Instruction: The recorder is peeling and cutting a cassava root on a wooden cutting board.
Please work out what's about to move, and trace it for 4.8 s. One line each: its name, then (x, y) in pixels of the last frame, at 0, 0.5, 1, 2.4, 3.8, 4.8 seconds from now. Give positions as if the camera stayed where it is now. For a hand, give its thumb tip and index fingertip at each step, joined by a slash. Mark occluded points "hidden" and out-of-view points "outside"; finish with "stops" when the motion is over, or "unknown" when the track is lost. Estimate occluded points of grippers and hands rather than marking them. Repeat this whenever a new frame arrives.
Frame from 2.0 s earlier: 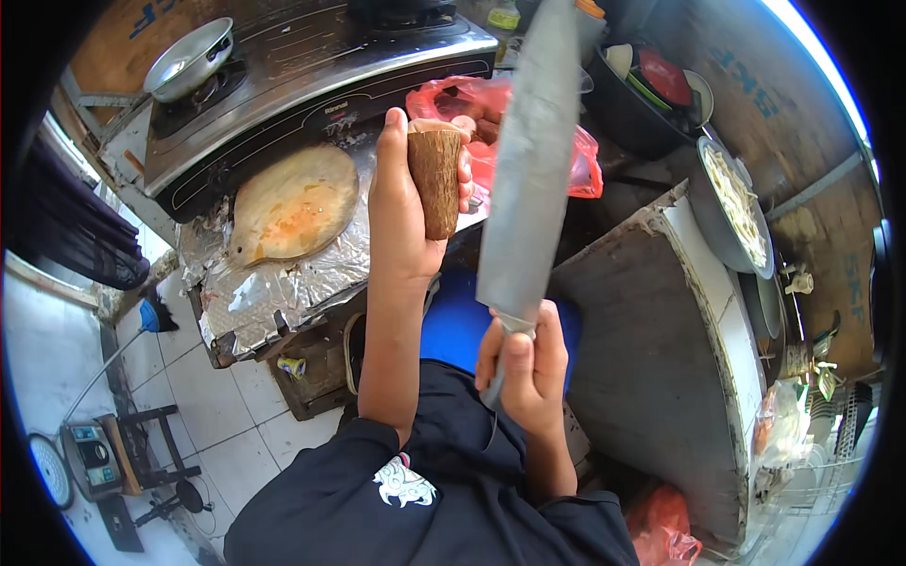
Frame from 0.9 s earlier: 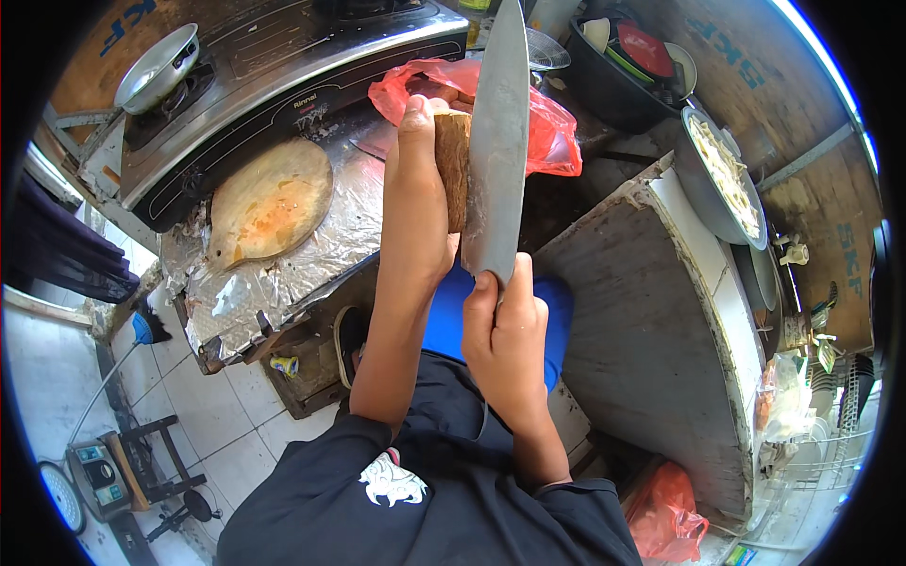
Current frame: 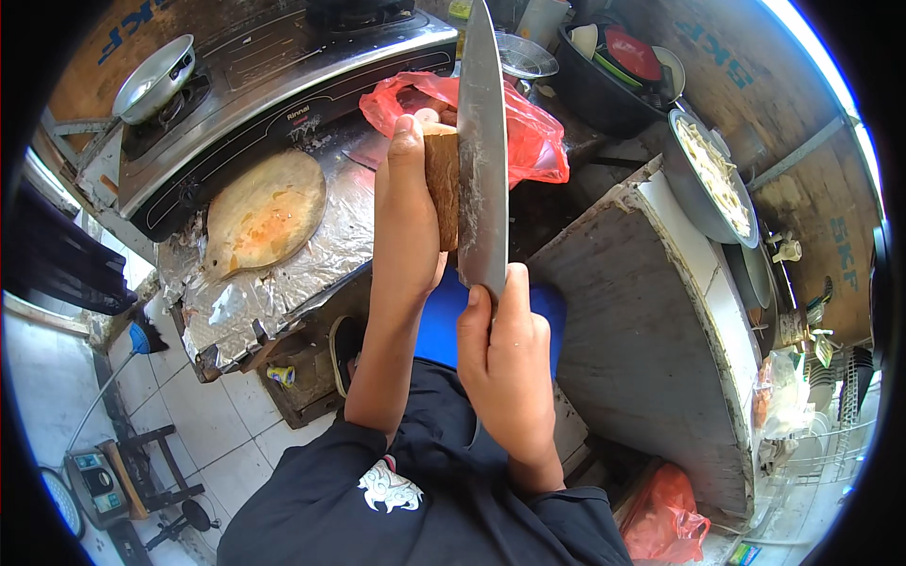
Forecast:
short brown cassava piece: (443, 190) (433, 199) (405, 184) (325, 195) (531, 210) (535, 218)
large steel chef's knife: (483, 184) (483, 191) (456, 183) hidden (362, 192) (362, 192)
left hand: (401, 120)/(475, 119) (392, 125)/(453, 121) (366, 115)/(422, 123) (280, 137)/(326, 141) (486, 258)/(512, 183) (488, 277)/(506, 205)
right hand: (472, 294)/(488, 289) (485, 288)/(461, 273) (452, 291)/(468, 287) (381, 210)/(384, 206) (534, 230)/(507, 210) (530, 237)/(510, 234)

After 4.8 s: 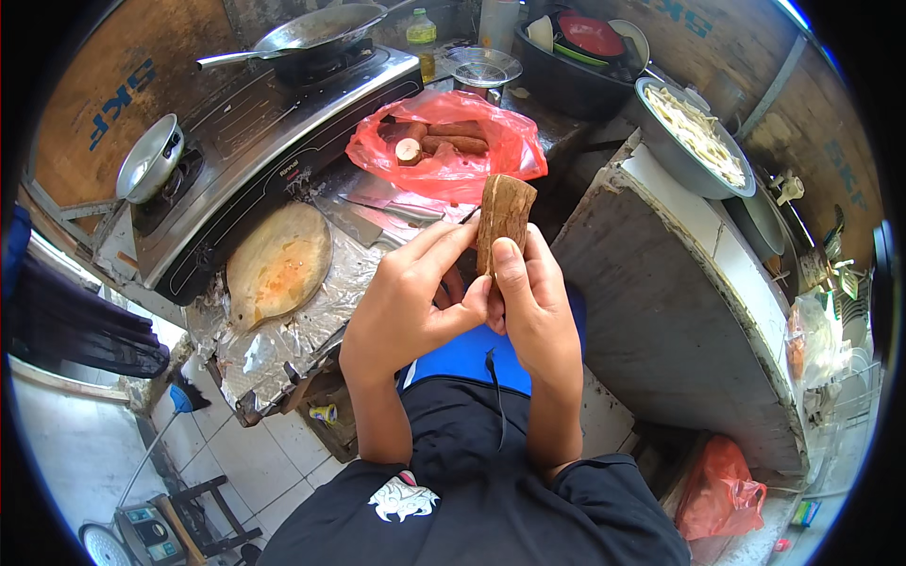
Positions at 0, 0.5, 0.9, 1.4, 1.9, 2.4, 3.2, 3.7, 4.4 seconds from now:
short brown cassava piece: (504, 222) (489, 228) (482, 234) (475, 229) (463, 247) (400, 276) (286, 298) (313, 301) (326, 291)
large steel chef's knife: (361, 229) (361, 229) (361, 229) (361, 229) (361, 229) (361, 229) (405, 228) (347, 287) (353, 282)
left hand: (473, 286)/(476, 216) (462, 284)/(464, 223) (454, 292)/(463, 231) (463, 278)/(453, 241) (428, 250)/(425, 257) (348, 241)/(399, 230) (237, 277)/(269, 258) (269, 273)/(292, 259) (283, 265)/(307, 251)
right hand: (500, 241)/(485, 243) (478, 245)/(473, 248) (484, 244)/(470, 249) (470, 256)/(460, 252) (454, 278)/(451, 260) (413, 280)/(395, 296) (416, 270)/(423, 271) (397, 355)/(402, 350) (401, 350)/(408, 345)

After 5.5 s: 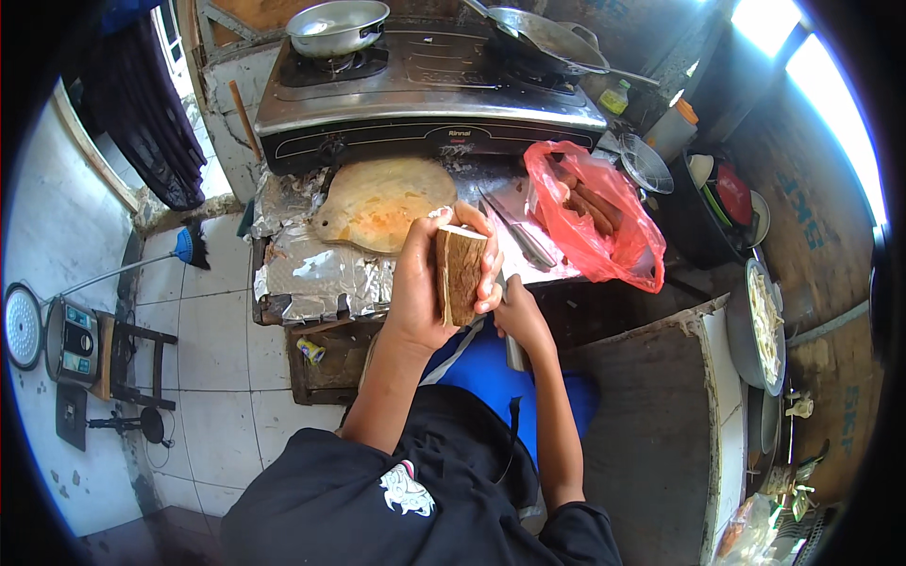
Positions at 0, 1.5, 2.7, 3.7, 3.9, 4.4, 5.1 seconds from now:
short brown cassava piece: (460, 276) (591, 319) (591, 325) (594, 304) (593, 304) (585, 307) (576, 309)
large steel chef's knife: (503, 293) (509, 236) stops
left hand: (440, 209)/(481, 230) (571, 320)/(600, 282) (589, 319)/(605, 289) (574, 297)/(602, 262) (567, 275)/(574, 271) (576, 286)/(555, 293) (568, 295)/(566, 279)
right hand: (491, 289)/(505, 294) (558, 338)/(582, 309) (548, 343)/(593, 310) (577, 322)/(589, 300) (589, 317)/(580, 296) (583, 316)/(579, 304) (581, 319)/(573, 307)

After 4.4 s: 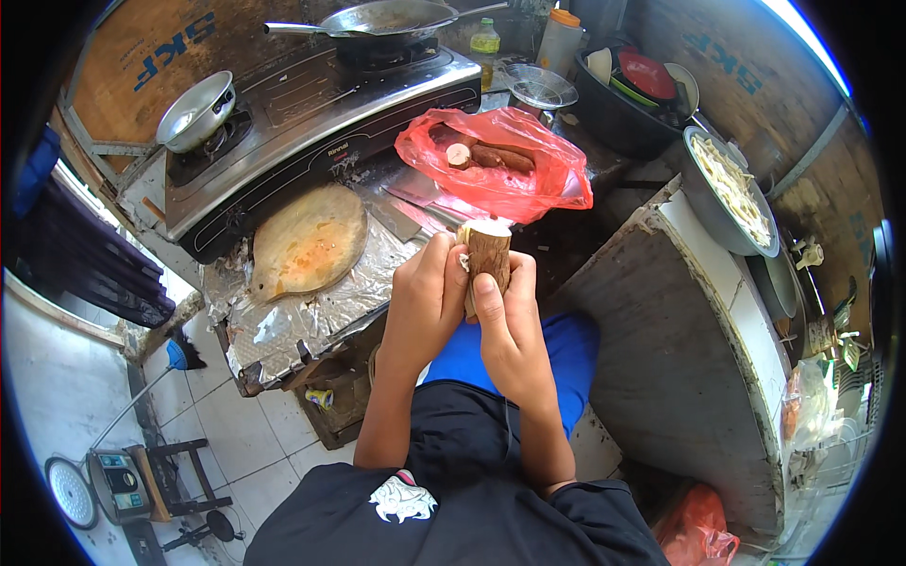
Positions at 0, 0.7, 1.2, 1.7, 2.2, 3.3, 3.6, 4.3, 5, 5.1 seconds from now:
short brown cassava piece: (487, 263) (480, 270) (476, 273) (477, 275) (466, 284) (493, 260) (489, 258) (474, 273) (458, 270) (452, 272)
left hand: (464, 249)/(452, 263) (460, 261)/(459, 244) (453, 270)/(454, 250) (451, 265)/(457, 254) (434, 270)/(436, 267) (466, 286)/(453, 298) (467, 280)/(454, 298) (447, 250)/(452, 271) (422, 240)/(433, 268) (414, 234)/(426, 266)
right hand: (483, 275)/(486, 262) (484, 278)/(481, 267) (473, 290)/(481, 274) (470, 290)/(477, 273) (457, 307)/(470, 282) (496, 274)/(488, 266) (482, 275)/(492, 271) (465, 292)/(474, 274) (451, 286)/(458, 271) (444, 292)/(454, 271)

